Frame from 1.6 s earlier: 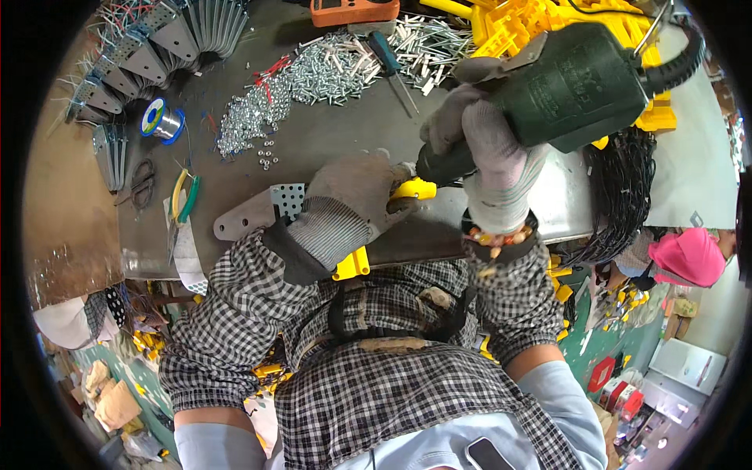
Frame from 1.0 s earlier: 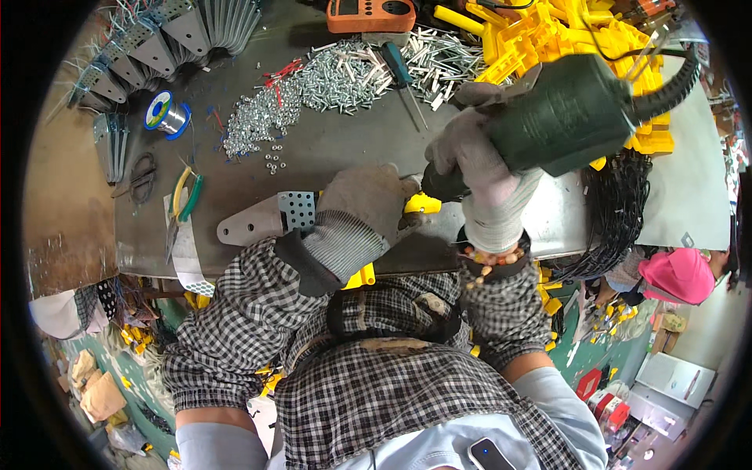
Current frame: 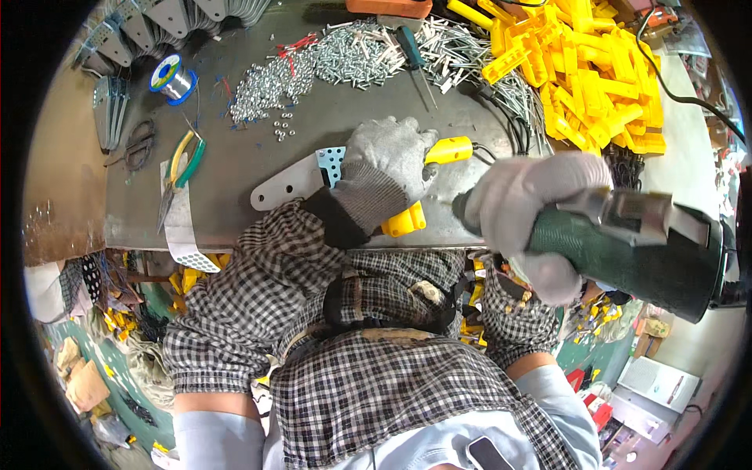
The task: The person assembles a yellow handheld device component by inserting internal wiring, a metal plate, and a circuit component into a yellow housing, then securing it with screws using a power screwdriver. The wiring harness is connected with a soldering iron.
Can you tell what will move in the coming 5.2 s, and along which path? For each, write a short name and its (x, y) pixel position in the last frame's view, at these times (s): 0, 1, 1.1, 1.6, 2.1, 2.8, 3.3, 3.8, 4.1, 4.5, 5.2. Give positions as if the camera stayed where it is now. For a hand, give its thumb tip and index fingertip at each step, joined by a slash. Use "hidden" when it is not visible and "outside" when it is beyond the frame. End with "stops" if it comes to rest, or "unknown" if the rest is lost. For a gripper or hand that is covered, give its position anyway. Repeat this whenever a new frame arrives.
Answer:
dark green power screwdriver: (605, 241) (495, 256) (493, 255) (481, 259) (470, 44) (535, 61) (519, 125) (512, 121) (503, 123) (505, 126) (507, 130)
yellow handheld device with metal plate: (382, 173) (390, 172) (391, 171) (388, 173) (403, 182) (389, 166) (390, 173) stops
left hand: (424, 171)/(424, 140) (430, 166)/(411, 150) (431, 165)/(412, 149) (439, 166)/(414, 148) (450, 224)/(464, 189) (425, 242)/(437, 208) (352, 206)/(353, 147) (351, 205)/(349, 145) (343, 189)/(335, 139) (293, 133)/(289, 132) (345, 163)/(339, 152)
right hand: (542, 304)/(531, 189) (439, 333)/(424, 247) (432, 331)/(418, 244) (428, 330)/(404, 257) (426, 125)/(404, 46) (510, 53)/outside (561, 95)/(543, 94) (547, 89)/(532, 92) (535, 90)/(521, 94) (539, 94)/(525, 98) (543, 101)/(527, 103)

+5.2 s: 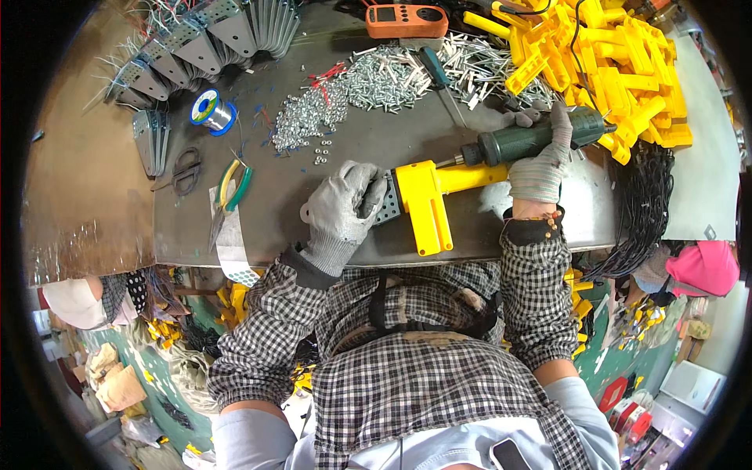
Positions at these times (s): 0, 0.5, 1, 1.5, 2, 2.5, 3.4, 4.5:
dark green power screwdriver: (529, 140) (529, 142) (530, 143) (530, 144) (530, 145) (531, 146) (558, 166) (542, 171)
left hand: (379, 184)/(373, 175) (378, 184)/(374, 175) (381, 186)/(376, 176) (377, 183)/(375, 176) (401, 202)/(381, 177) (402, 201)/(389, 180) (313, 163)/(310, 162) (306, 163)/(314, 149)
right hand: (560, 107)/(545, 110) (560, 109)/(547, 113) (562, 109)/(548, 112) (563, 113)/(548, 115) (564, 114)/(550, 117) (562, 115)/(550, 120) (594, 137)/(575, 129) (578, 145)/(559, 139)

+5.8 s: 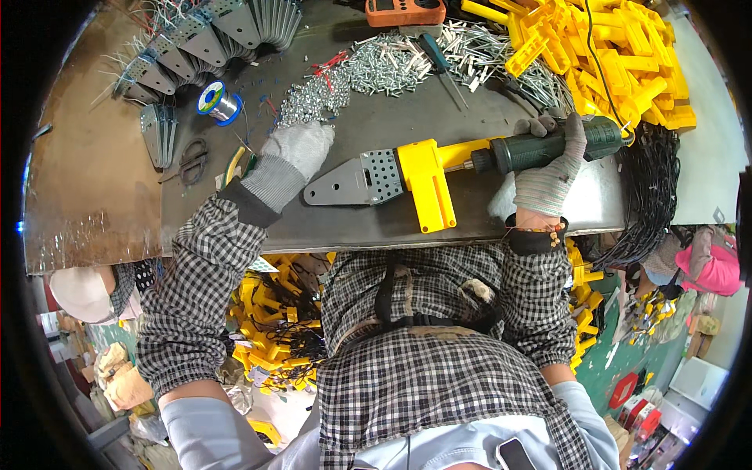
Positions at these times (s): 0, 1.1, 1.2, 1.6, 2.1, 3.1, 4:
dark green power screwdriver: (542, 148) (543, 156) (544, 156) (546, 159) (556, 137) (600, 124) hidden
yellow handheld device with metal plate: (422, 170) (422, 170) (422, 170) (422, 170) (424, 171) (428, 170) (304, 126)
left hand: (314, 146)/(313, 142) (390, 191)/(382, 183) (392, 194)/(381, 184) (393, 203)/(391, 186) (404, 192)/(385, 160) (388, 206)/(375, 146) (291, 171)/(296, 160)
right hand: (577, 120)/(559, 114) (580, 131)/(563, 127) (580, 133)/(563, 128) (582, 136)/(564, 132) (583, 108)/(565, 105) (615, 89)/(606, 92) outside

